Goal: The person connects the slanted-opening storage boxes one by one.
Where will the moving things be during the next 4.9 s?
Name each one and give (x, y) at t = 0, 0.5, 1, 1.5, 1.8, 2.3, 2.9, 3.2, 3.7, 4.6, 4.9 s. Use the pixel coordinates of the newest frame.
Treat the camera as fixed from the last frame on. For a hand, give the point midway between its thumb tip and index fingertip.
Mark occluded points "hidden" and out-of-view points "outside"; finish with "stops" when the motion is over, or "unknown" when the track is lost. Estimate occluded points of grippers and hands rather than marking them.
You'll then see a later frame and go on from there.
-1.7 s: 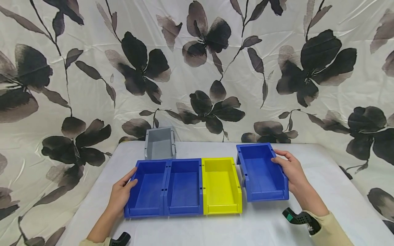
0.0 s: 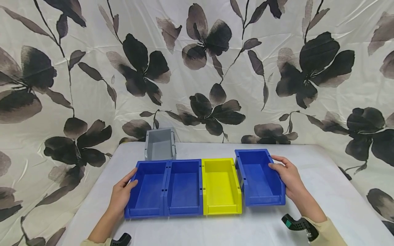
blue plastic storage bin: (260, 178) (260, 178) (258, 179) (259, 179) (258, 179) (259, 179) (259, 179) (259, 180) (257, 181) (256, 184) (256, 185)
right hand: (263, 159) (261, 153) (245, 154) (235, 156) (233, 157) (233, 158) (233, 159) stops

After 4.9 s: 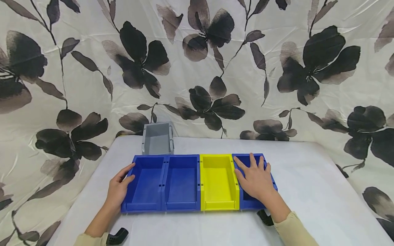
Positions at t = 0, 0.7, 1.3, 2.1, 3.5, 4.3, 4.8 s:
gray plastic storage bin: (158, 139) (158, 139) (158, 139) (158, 139) (157, 140) (164, 135) (175, 132)

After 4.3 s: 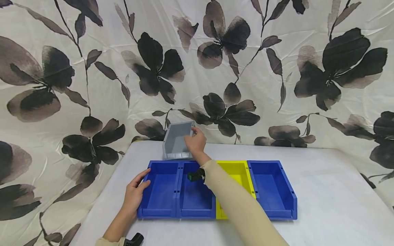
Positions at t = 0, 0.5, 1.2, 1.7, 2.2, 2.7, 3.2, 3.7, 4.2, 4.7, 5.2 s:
gray plastic storage bin: (179, 140) (189, 138) (214, 140) (243, 146) (286, 154) (307, 162) (314, 173) (315, 176) stops
right hand: (184, 132) (195, 128) (219, 129) (249, 135) (290, 143) (310, 150) (316, 159) (318, 162) (318, 163) stops

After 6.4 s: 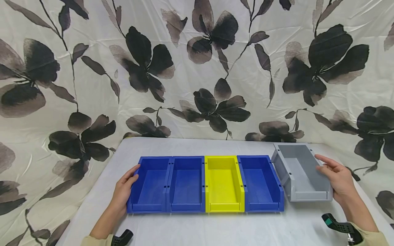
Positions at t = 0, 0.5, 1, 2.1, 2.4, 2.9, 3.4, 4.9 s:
gray plastic storage bin: (302, 173) (302, 176) (301, 178) (300, 177) (299, 178) (299, 179) (299, 181) hidden
right hand: (306, 160) (307, 163) (304, 163) (273, 155) (271, 156) stops

